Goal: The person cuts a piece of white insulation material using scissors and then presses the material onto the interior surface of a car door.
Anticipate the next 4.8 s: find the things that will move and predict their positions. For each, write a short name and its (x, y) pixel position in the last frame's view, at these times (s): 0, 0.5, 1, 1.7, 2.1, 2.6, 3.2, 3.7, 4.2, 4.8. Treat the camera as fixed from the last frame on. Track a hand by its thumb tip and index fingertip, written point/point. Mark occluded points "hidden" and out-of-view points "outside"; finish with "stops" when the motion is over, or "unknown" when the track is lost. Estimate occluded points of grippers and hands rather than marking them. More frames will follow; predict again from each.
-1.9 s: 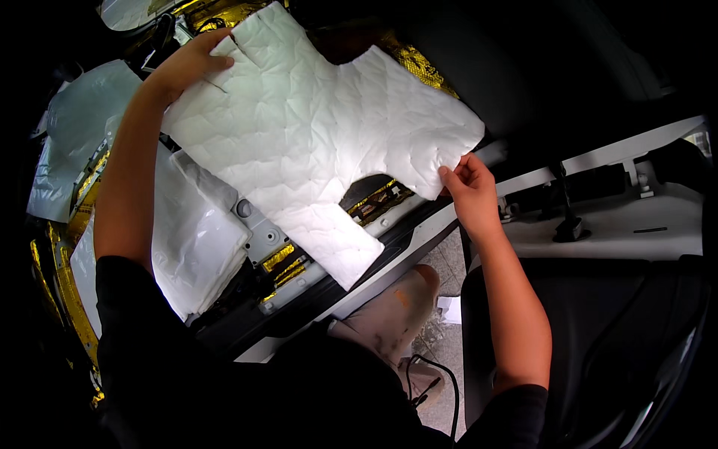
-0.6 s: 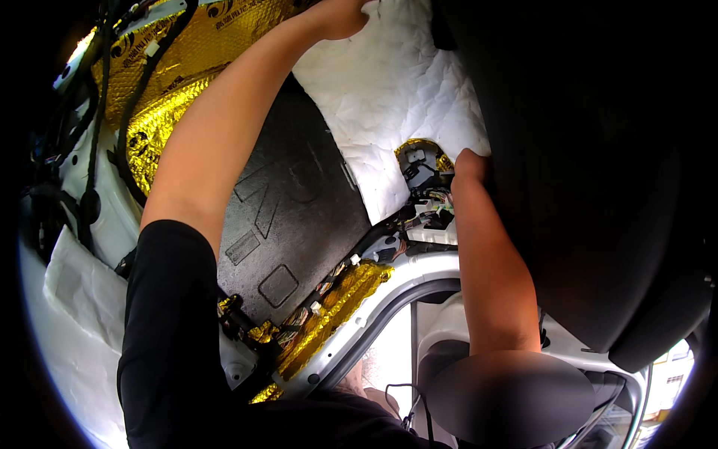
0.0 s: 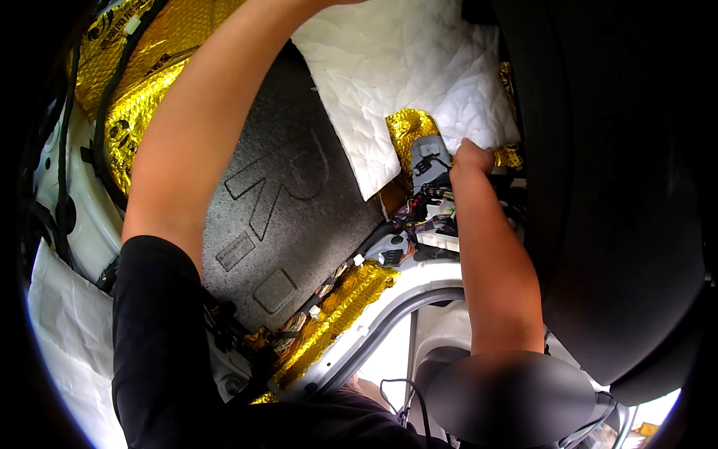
white quilted insulation pad with cutouts: (404, 65) (432, 98) (423, 92) (424, 99) (429, 77) (412, 67) (410, 73) (425, 82) (430, 80) (426, 87)
left hand: outside outside (397, 4)/outside (415, 14)/outside (445, 99)/(450, 78) (432, 107)/(436, 94) (436, 98)/(441, 86) (414, 82)/(425, 64) (411, 98)/(430, 81) (421, 146)/(442, 125)
right hand: (467, 144)/(476, 146) (482, 172)/(485, 172) (489, 155)/(499, 152) (463, 165)/(461, 163) (488, 160)/(515, 148) (457, 83)/(466, 70) (480, 86)/(502, 75) (490, 106)/(503, 108) (493, 127)/(512, 118) (493, 105)/(504, 86)

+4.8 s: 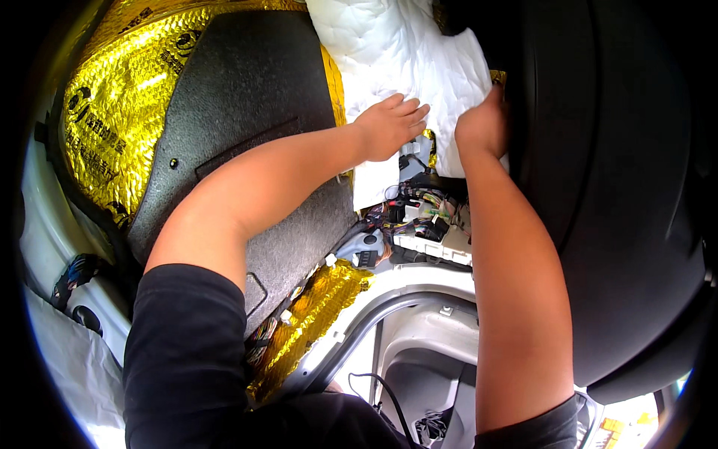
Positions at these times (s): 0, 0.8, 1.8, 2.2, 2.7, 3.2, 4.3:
left hand: (398, 141)/(423, 122) (393, 145)/(409, 120) (389, 145)/(409, 123) (392, 147)/(412, 125) (412, 71)/(409, 67) (378, 23)/(406, 4) (364, 53)/(371, 43)
right hand: (480, 109)/(494, 93) (478, 130)/(504, 112) (478, 121)/(510, 98) (445, 101)/(454, 65) (436, 34)/(454, 12) (426, 18)/(442, 17) (427, 23)/(449, 21)

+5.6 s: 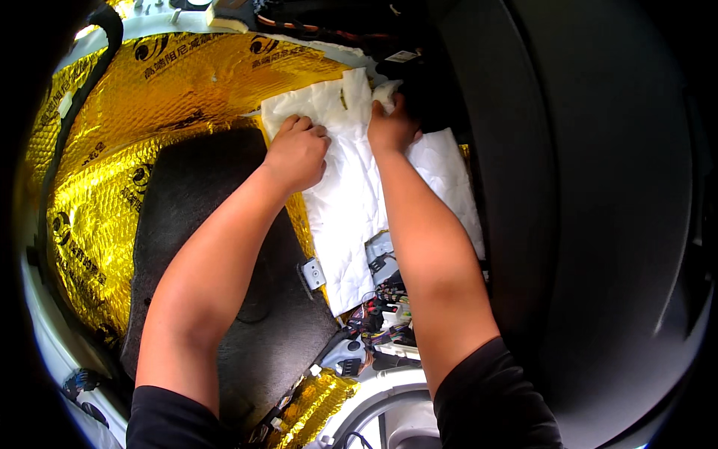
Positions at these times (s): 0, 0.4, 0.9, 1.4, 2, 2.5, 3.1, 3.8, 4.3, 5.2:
right hand: (375, 105)/(394, 95) (381, 104)/(398, 97) (384, 102)/(407, 98) (388, 106)/(397, 91) (397, 89)/(412, 90) (388, 81)/(394, 74) (387, 85)/(401, 67) (357, 108)/(363, 88) (356, 117)/(353, 109) (353, 124)/(354, 119)

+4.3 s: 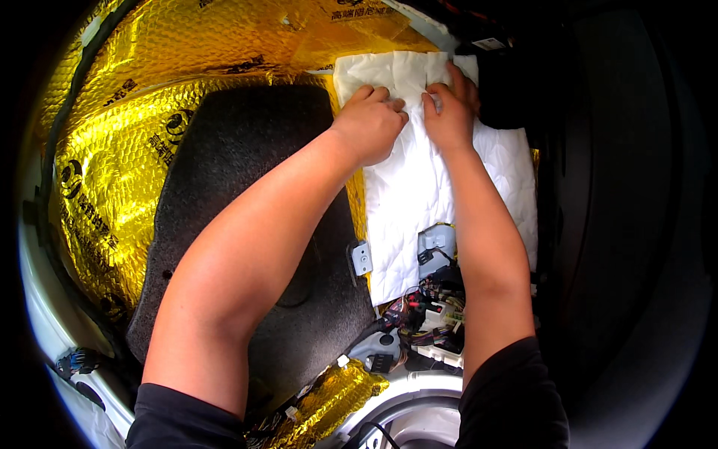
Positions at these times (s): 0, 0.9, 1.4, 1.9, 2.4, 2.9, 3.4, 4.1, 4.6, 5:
left hand: (384, 131)/(400, 118) (382, 130)/(396, 118) (382, 130)/(396, 118) (383, 128)/(396, 115) (372, 114)/(388, 98) (373, 115)/(390, 97) (373, 116)/(388, 94) (380, 110)/(384, 81) (394, 157)/(406, 151) (380, 246)/(408, 226)
right hand: (428, 97)/(426, 88) (424, 104)/(425, 99) (420, 95)/(428, 79) (407, 113)/(401, 93) (409, 96)/(398, 75) (415, 106)/(401, 87) (405, 113)/(401, 84) (383, 108)/(401, 76) (415, 237)/(427, 247) (401, 256)/(412, 255)

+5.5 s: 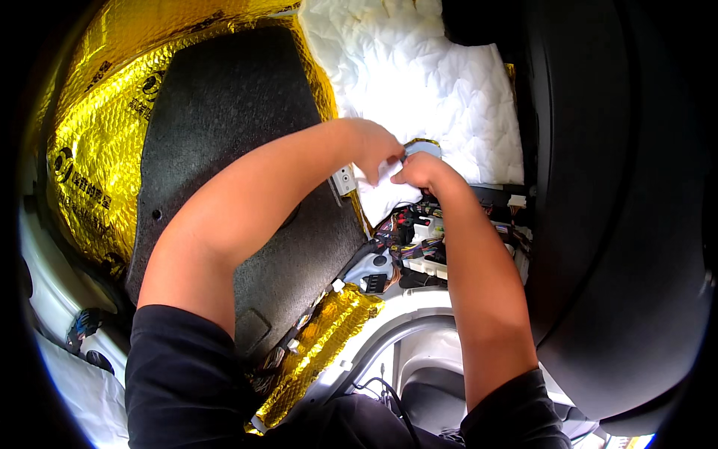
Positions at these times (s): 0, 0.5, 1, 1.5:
white quilted insulation pad with cutouts: (413, 90) (415, 92) (423, 89) (439, 77)
left hand: (369, 183)/(389, 164) (351, 173)/(382, 153) (386, 156)/(396, 150) (401, 112)/(417, 110)
right hand: (393, 181)/(402, 178) (401, 166)/(407, 166) (420, 147)/(428, 156) (456, 124)/(453, 129)

